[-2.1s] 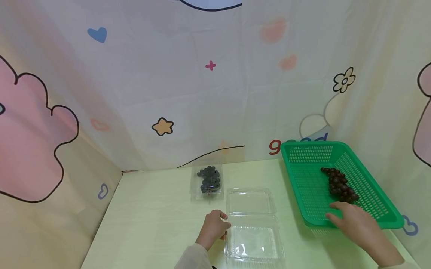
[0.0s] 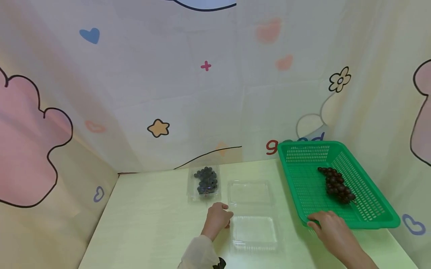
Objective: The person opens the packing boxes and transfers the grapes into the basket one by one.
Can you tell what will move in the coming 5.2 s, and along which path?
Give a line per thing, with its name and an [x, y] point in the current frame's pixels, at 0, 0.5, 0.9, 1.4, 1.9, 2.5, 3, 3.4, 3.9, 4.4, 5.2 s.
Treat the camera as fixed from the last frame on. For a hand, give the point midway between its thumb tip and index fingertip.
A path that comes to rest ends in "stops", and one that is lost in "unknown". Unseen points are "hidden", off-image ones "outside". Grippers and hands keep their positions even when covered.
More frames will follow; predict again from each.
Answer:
empty open clear plastic clamshell box: [253, 214] [255, 206] [256, 199] [256, 192] stops
left hand: [231, 206] [233, 200] [235, 194] [234, 191] [234, 189] [233, 188] [222, 180] [205, 175] [190, 178] [189, 181] [194, 183]

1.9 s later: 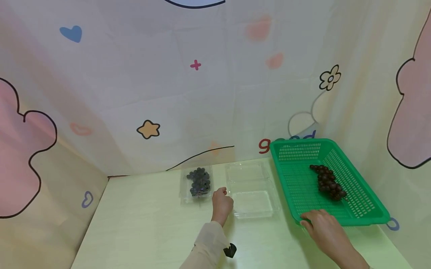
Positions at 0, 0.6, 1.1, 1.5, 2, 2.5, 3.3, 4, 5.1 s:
left hand: [228, 190] [227, 188] [215, 181] [197, 176] [182, 179] [182, 182] [187, 185] [189, 187] [188, 192]

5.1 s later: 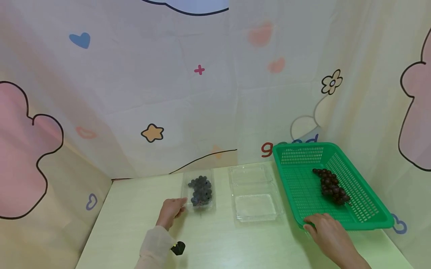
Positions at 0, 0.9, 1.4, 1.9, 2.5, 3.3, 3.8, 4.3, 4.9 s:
clear clamshell box of dark blue grapes: [199, 191] [199, 199] [199, 206] [199, 210] [200, 217] [200, 224] [200, 228] stops
left hand: [191, 195] [189, 205] [189, 211] [189, 216] [188, 223] [188, 232] [188, 236] [188, 240] [188, 240]

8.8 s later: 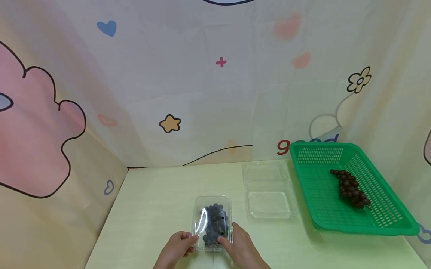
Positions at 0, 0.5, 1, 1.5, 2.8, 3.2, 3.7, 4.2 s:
left hand: [200, 230] [201, 231] [201, 231] [203, 233] [200, 228] [198, 225] [196, 222] [192, 217]
right hand: [227, 224] [225, 224] [228, 221] [229, 219] [230, 224] [229, 227] [226, 231] [221, 232]

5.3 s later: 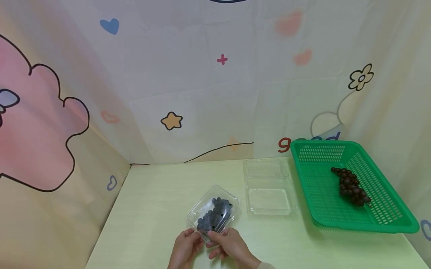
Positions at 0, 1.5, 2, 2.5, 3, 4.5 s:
clear clamshell box of dark blue grapes: [213, 214] [211, 217] [209, 218] [208, 219] stops
left hand: [203, 224] [200, 227] [195, 226] [192, 224] [191, 226] [189, 225]
right hand: [212, 231] [236, 207] [237, 209] [236, 215] [235, 221] [233, 224]

